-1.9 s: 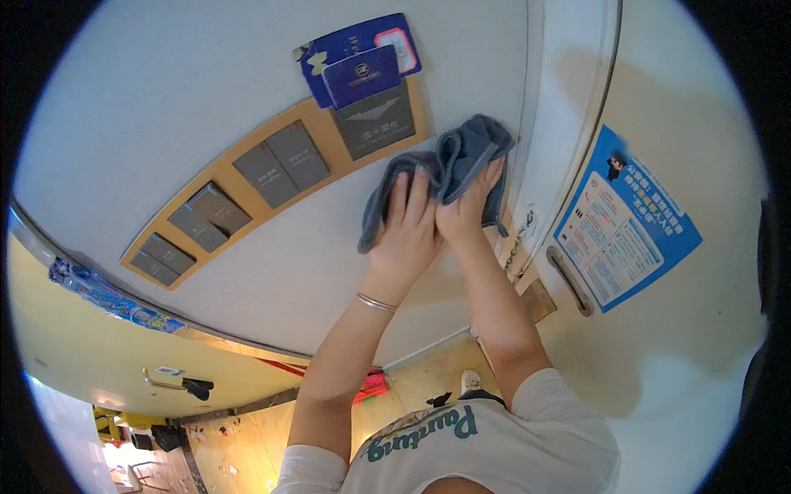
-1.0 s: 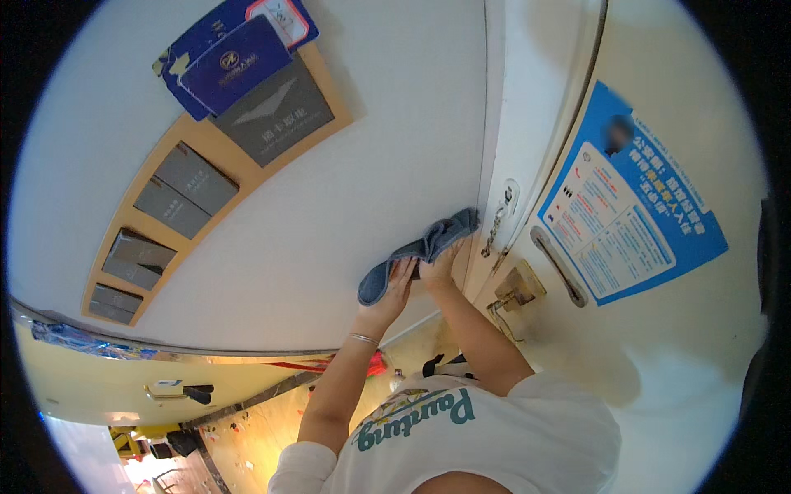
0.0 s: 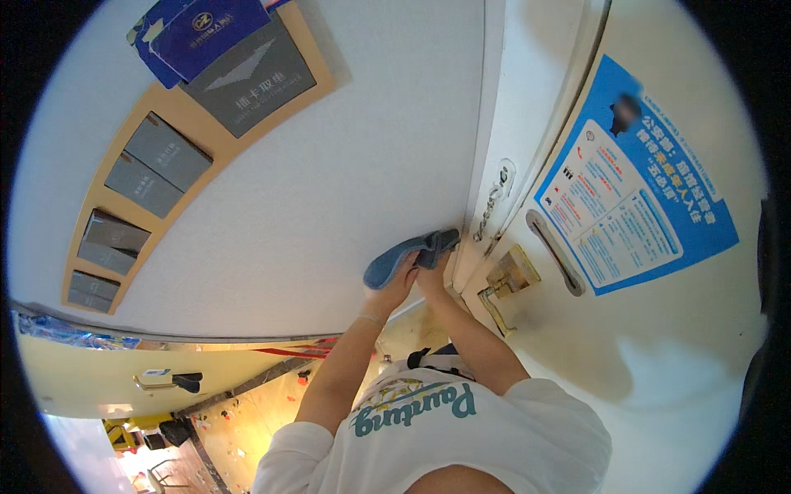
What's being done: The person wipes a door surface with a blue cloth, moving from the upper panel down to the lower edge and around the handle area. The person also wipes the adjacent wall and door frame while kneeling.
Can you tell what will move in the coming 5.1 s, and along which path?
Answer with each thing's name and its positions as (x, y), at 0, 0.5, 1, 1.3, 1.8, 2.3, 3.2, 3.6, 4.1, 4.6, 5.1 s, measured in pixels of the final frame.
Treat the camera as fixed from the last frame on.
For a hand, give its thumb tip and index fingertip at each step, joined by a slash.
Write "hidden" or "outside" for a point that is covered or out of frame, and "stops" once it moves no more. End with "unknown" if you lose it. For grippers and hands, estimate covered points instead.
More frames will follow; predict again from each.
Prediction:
blue-gray cleaning cloth: (414, 249) (366, 235) (298, 256) (329, 294) (278, 294) (214, 271) (153, 306) (171, 279) (183, 276) (182, 282) (124, 296)
left hand: (419, 271)/(419, 250) (363, 256)/(324, 244) (285, 270)/(242, 268) (311, 301)/(284, 317) (262, 298)/(221, 316) (214, 273)/(165, 284) (129, 310)/(92, 285) (215, 291)/(181, 272) (221, 280)/(187, 273) (221, 260)/(180, 241) (162, 240)/(94, 224)
right hand: (418, 246)/(434, 232) (365, 261)/(363, 226) (326, 270)/(312, 244) (352, 302)/(335, 293) (315, 297)/(297, 280) (263, 280)/(256, 229) (224, 322)/(200, 292) (195, 302)/(168, 285) (202, 291)/(179, 280) (216, 265)/(202, 256) (174, 255)/(151, 252)

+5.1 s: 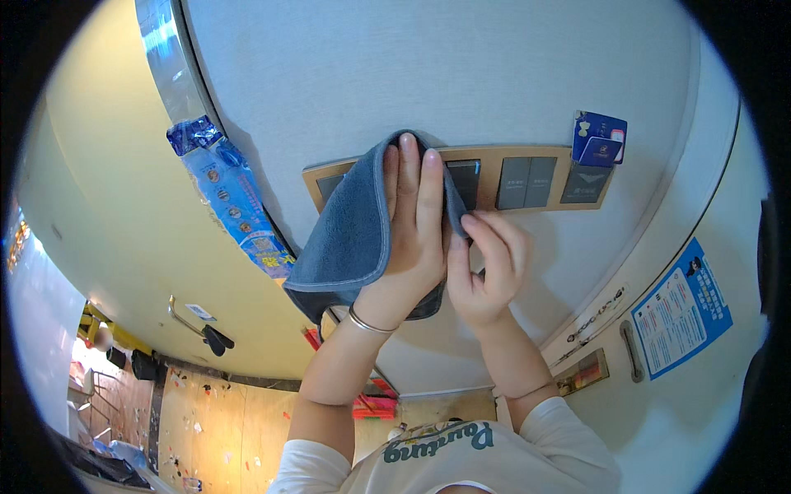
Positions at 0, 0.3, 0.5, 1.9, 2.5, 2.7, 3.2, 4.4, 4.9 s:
blue-gray cleaning cloth: (371, 228) (389, 247) (393, 222) (466, 252) (508, 255) (523, 249) (534, 249) (307, 280) (323, 259)
left hand: (445, 216)/(427, 158) (450, 236)/(432, 185) (455, 213)/(429, 151) (498, 264)/(499, 221) (482, 282)/(484, 254) (489, 284)/(492, 256) (487, 282)/(488, 255) (262, 266)/(241, 257) (308, 253)/(267, 245)
right hand: (462, 234)/(470, 220) (454, 263)/(462, 247) (458, 264)/(463, 247) (474, 279)/(491, 258) (491, 246)/(536, 218) (511, 233)/(534, 204) (506, 220)/(538, 199) (354, 318)/(342, 299) (364, 316)/(358, 301)

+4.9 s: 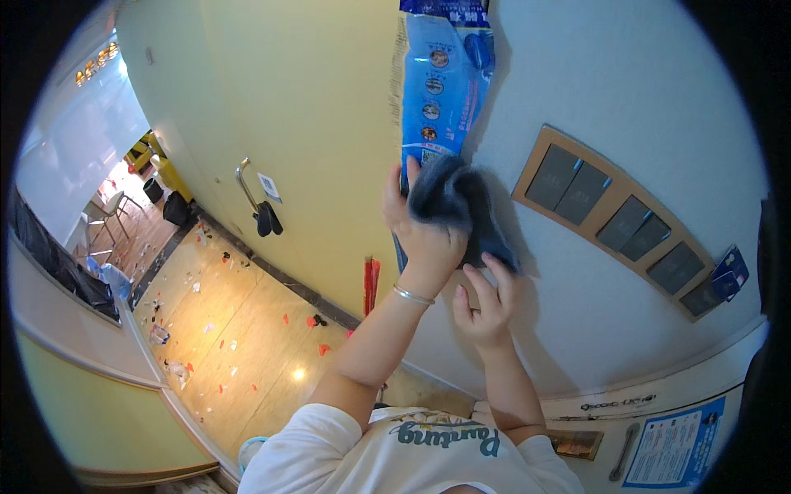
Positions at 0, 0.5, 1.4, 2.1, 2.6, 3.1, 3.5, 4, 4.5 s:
blue-gray cleaning cloth: (460, 210) (410, 265) (411, 198) (393, 164) (325, 98) (344, 52) (411, 44) (323, 126) (269, 141)
left hand: (447, 196)/(411, 163) (417, 251)/(395, 227) (455, 227)/(456, 222) (394, 196)/(404, 169) (358, 176)/(355, 145) (356, 181)/(347, 145) (350, 175)/(339, 137) (317, 147)/(316, 128) (253, 135)/(255, 129)
right hand: (462, 287)/(468, 269) (444, 306)/(450, 289) (395, 275)/(395, 256) (363, 198)/(380, 176) (322, 127)/(321, 99) (332, 95)/(332, 62) (380, 83)/(393, 50) (333, 152)/(324, 137) (291, 121)/(280, 110)

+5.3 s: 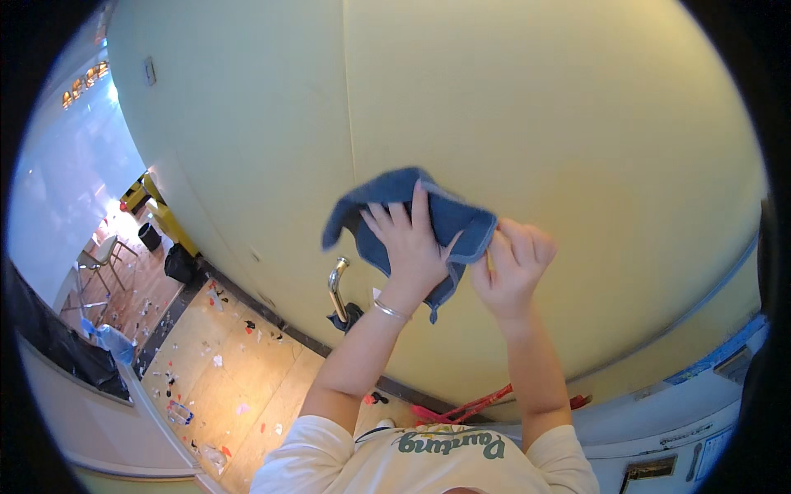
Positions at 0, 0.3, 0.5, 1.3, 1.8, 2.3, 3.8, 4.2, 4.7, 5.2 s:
blue-gray cleaning cloth: (409, 222) (389, 129) (466, 107) (410, 184) (537, 159) (593, 183) (592, 321) (550, 358) (499, 330) (468, 289)
left hand: (466, 224)/(418, 171) (446, 122)/(385, 65) (535, 129)/(499, 44) (435, 173)/(389, 123) (596, 194)/(605, 126) (599, 195)/(605, 134) (604, 349)/(626, 341) (559, 371)/(581, 367) (519, 350)/(535, 338) (484, 295)/(465, 261)
right hand: (478, 241)/(487, 231) (468, 248)/(480, 226) (496, 272)/(522, 246) (430, 254)/(440, 207) (555, 258)/(605, 224) (588, 241)/(642, 205) (554, 388)/(559, 379) (542, 393)/(544, 385) (500, 367)/(524, 349) (466, 320)/(476, 298)

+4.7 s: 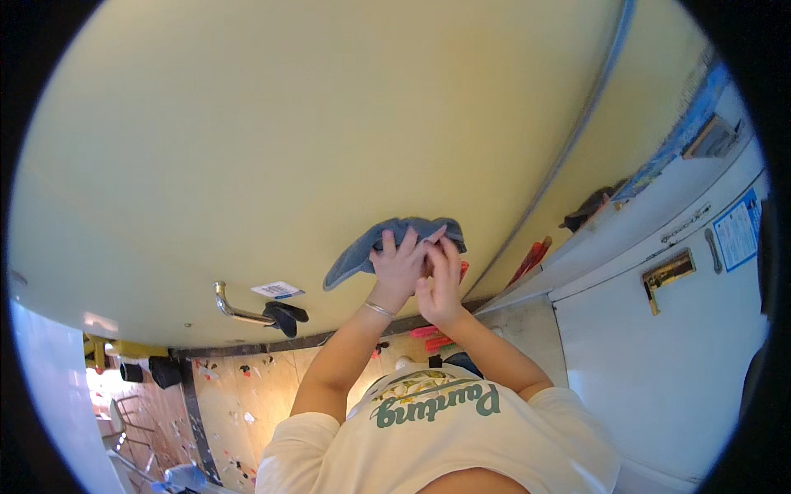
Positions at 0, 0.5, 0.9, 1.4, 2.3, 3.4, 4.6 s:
blue-gray cleaning cloth: (393, 240) (320, 231) (321, 262) (323, 278) (334, 293) (392, 245) (522, 196)
left hand: (430, 245)/(436, 224) (341, 224)/(290, 212) (336, 254)/(285, 248) (321, 264)/(278, 280) (340, 287)/(318, 287) (404, 262)/(381, 235) (521, 243)/(535, 207)
right hand: (415, 278)/(427, 245) (344, 259)/(335, 233) (363, 291)/(349, 270) (354, 310)/(333, 280) (353, 327)/(333, 295) (396, 263)/(402, 236) (523, 251)/(533, 234)

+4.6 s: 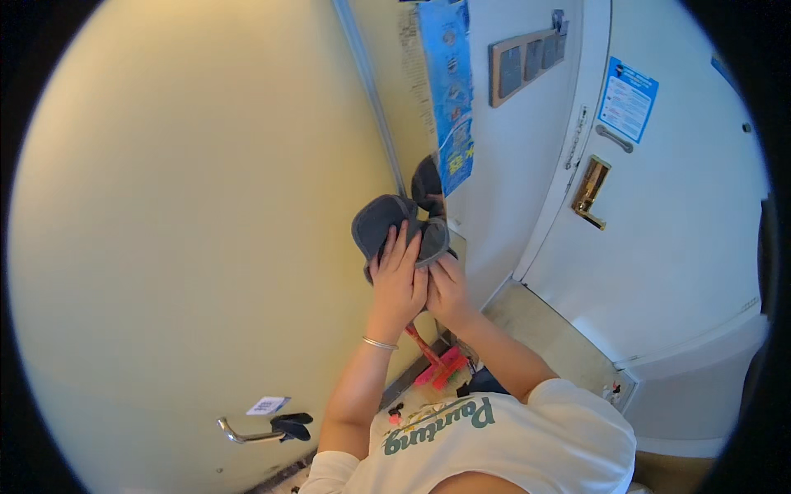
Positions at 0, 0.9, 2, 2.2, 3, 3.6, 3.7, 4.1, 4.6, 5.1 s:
blue-gray cleaning cloth: (399, 231) (474, 184) (552, 106) (577, 100) (611, 64) (613, 43) (615, 53) (637, 63) (676, 109) (690, 76)
left hand: (421, 267)/(414, 232) (512, 219)/(492, 190) (559, 118)/(549, 96) (576, 106)/(569, 81) (614, 74)/(605, 39) (622, 45)/(607, 9) (626, 59)/(608, 24) (647, 71)/(636, 36) (660, 118)/(663, 88) (685, 84)/(678, 53)
right hand: (427, 272)/(426, 255) (468, 197)/(454, 164) (577, 131)/(575, 116) (598, 135)/(603, 109) (616, 108)/(626, 90) (618, 70)/(628, 51) (618, 78)/(627, 61) (643, 82)/(654, 68) (678, 108)/(700, 107) (693, 90)/(702, 80)

